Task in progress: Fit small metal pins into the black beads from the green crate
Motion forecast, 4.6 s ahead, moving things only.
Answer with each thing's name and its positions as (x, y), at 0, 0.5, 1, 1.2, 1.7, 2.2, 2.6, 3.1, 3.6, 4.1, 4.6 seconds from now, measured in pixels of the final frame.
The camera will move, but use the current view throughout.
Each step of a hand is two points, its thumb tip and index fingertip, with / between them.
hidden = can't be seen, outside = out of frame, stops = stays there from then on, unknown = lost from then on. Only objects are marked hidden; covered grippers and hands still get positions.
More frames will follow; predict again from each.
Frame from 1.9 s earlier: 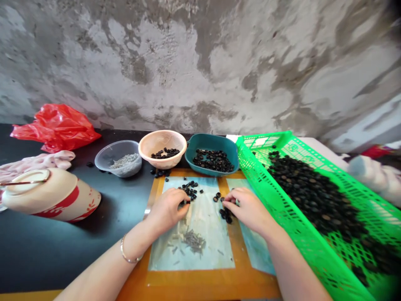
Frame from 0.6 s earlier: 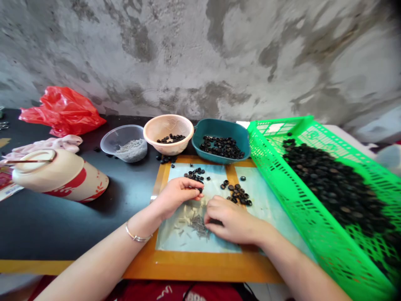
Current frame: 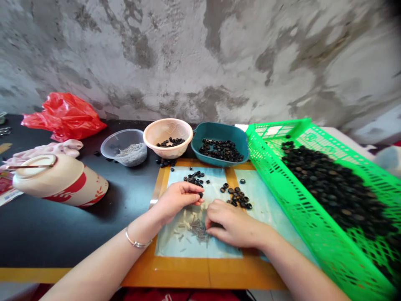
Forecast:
small black bead insert: (201, 196) (205, 198) (206, 201) (206, 201) (206, 200) (205, 194) (203, 194) (207, 198) (209, 199) stops
round black bead: hidden hidden hidden hidden hidden hidden (248, 185) (217, 197) (215, 199) stops
left hand: (203, 198)/(203, 191) (208, 200)/(205, 196) (209, 206)/(206, 199) (209, 205)/(205, 200) (208, 203)/(204, 200) (207, 198)/(202, 190) (203, 196)/(201, 189) (208, 202)/(208, 196) (209, 203)/(211, 199) stops
right hand: (210, 230)/(209, 232) (213, 203)/(217, 204) (211, 200)/(211, 197) (212, 200)/(212, 198) (218, 195)/(214, 189) (236, 188)/(233, 190) (241, 185)/(237, 184) (218, 200)/(216, 193) (216, 204)/(214, 197) stops

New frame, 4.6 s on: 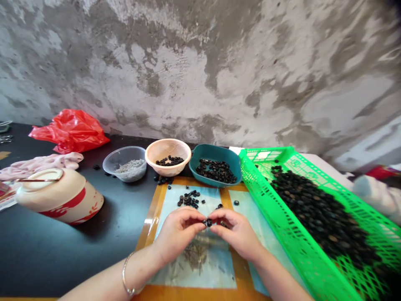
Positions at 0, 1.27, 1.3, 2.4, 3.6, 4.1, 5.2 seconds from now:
round black bead: (209, 223) (208, 232) (208, 232) (209, 233) hidden hidden hidden
left hand: (204, 225)/(207, 222) (210, 225)/(205, 234) (210, 226)/(204, 234) (217, 249)/(217, 231) (186, 203)/(188, 200) (189, 213)/(193, 212) (205, 228)/(202, 220)
right hand: (210, 228)/(208, 220) (207, 235)/(202, 223) (207, 235)/(201, 223) (206, 237)/(210, 236) (288, 186)/(261, 181) (197, 249)/(194, 249) (209, 220)/(209, 225)

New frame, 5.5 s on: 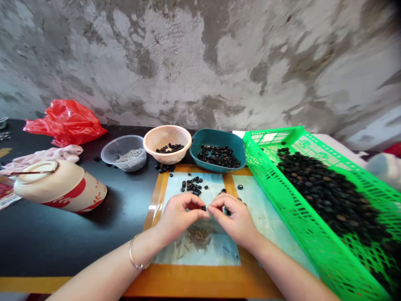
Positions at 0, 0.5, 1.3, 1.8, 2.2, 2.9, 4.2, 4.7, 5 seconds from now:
round black bead: hidden hidden (212, 205) (211, 208) (211, 208) (209, 211) (209, 217) (212, 220) (274, 181)
left hand: (207, 212)/(204, 207) (207, 211)/(202, 203) (207, 207)/(204, 200) (208, 209)/(206, 204) (209, 210)/(208, 206) (211, 206)/(205, 214) (209, 202)/(205, 218) (219, 237)/(217, 224) (193, 192)/(194, 186)
right hand: (210, 208)/(212, 214) (229, 188)/(229, 185) (212, 211)/(211, 201) (211, 212)/(210, 203) (210, 213)/(210, 205) (208, 217)/(207, 210) (206, 221)/(207, 217) (208, 224)/(212, 225) (285, 182)/(270, 175)

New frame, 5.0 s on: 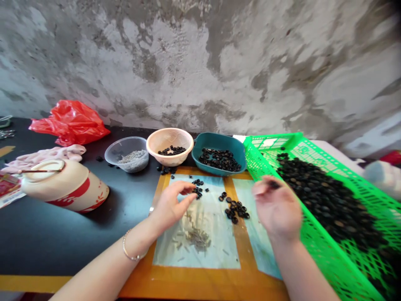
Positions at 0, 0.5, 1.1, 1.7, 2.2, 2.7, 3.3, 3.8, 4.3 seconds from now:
small black bead insert: hidden hidden (196, 199) (201, 205) (204, 207) stops
left hand: (195, 194)/(195, 188) (190, 197)/(194, 194) (192, 200)/(197, 197) (201, 207)/(201, 203) (206, 208)/(206, 205) (209, 209)/(203, 205) (207, 208)/(202, 204) (208, 209)/(207, 206) (208, 210)/(204, 207)
right hand: (284, 187)/(270, 179) (207, 237)/(204, 238) (208, 224)/(208, 228) (209, 211)/(209, 216) (209, 211)/(205, 211) (208, 209)/(208, 212) (209, 215)/(205, 214) (211, 209)/(211, 211) (211, 209)/(211, 214)

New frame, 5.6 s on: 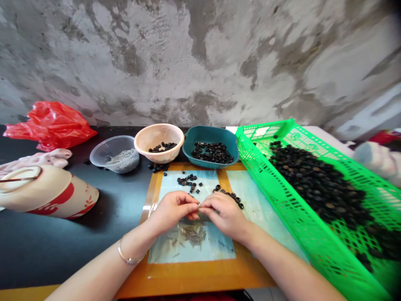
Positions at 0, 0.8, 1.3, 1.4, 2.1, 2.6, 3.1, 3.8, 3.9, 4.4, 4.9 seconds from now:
round black bead: hidden (232, 190) (205, 202) (205, 204) (204, 207) (203, 208) (201, 210) (200, 218) (200, 218) (205, 214) (206, 219)
left hand: (203, 207)/(199, 206) (201, 202)/(198, 198) (201, 203)/(199, 198) (201, 203)/(199, 199) (201, 207)/(200, 203) (202, 207)/(200, 206) (203, 203)/(198, 212) (207, 207)/(195, 219) (207, 209)/(195, 219) (207, 220)/(205, 200) (213, 237)/(214, 214)
right hand: (201, 209)/(200, 212) (231, 193)/(230, 191) (206, 207)/(202, 196) (204, 208)/(203, 199) (202, 213)/(204, 205) (200, 213)/(202, 207) (202, 213)/(201, 207) (198, 223)/(195, 216) (197, 223)/(197, 219) (201, 218)/(205, 217) (201, 227)/(214, 225)

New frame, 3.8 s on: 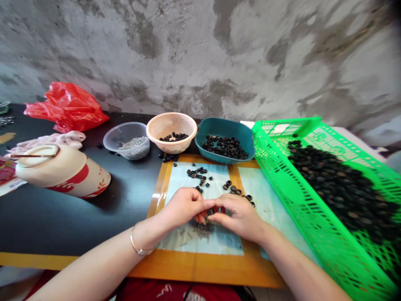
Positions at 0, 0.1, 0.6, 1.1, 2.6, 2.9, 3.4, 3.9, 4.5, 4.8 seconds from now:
round black bead: (211, 212) (210, 211) (217, 209) (218, 214) (219, 215) (220, 212) (216, 218) (221, 214) (221, 215) (225, 203)
left hand: (219, 202)/(205, 212) (219, 203)/(205, 213) (221, 215)/(217, 194) (225, 232)/(227, 210) (227, 232)/(233, 203) (227, 231)/(230, 203) (220, 213)/(217, 216) (225, 219)/(225, 211) (229, 228)/(229, 214) (218, 212)/(220, 188)
right hand: (209, 217)/(206, 210) (207, 216)/(208, 212) (212, 212)/(217, 211) (213, 221)/(225, 221) (214, 218)/(232, 223) (216, 215)/(230, 220) (213, 223)/(220, 224) (218, 218)/(226, 221) (218, 218)/(228, 223) (221, 209)/(216, 199)

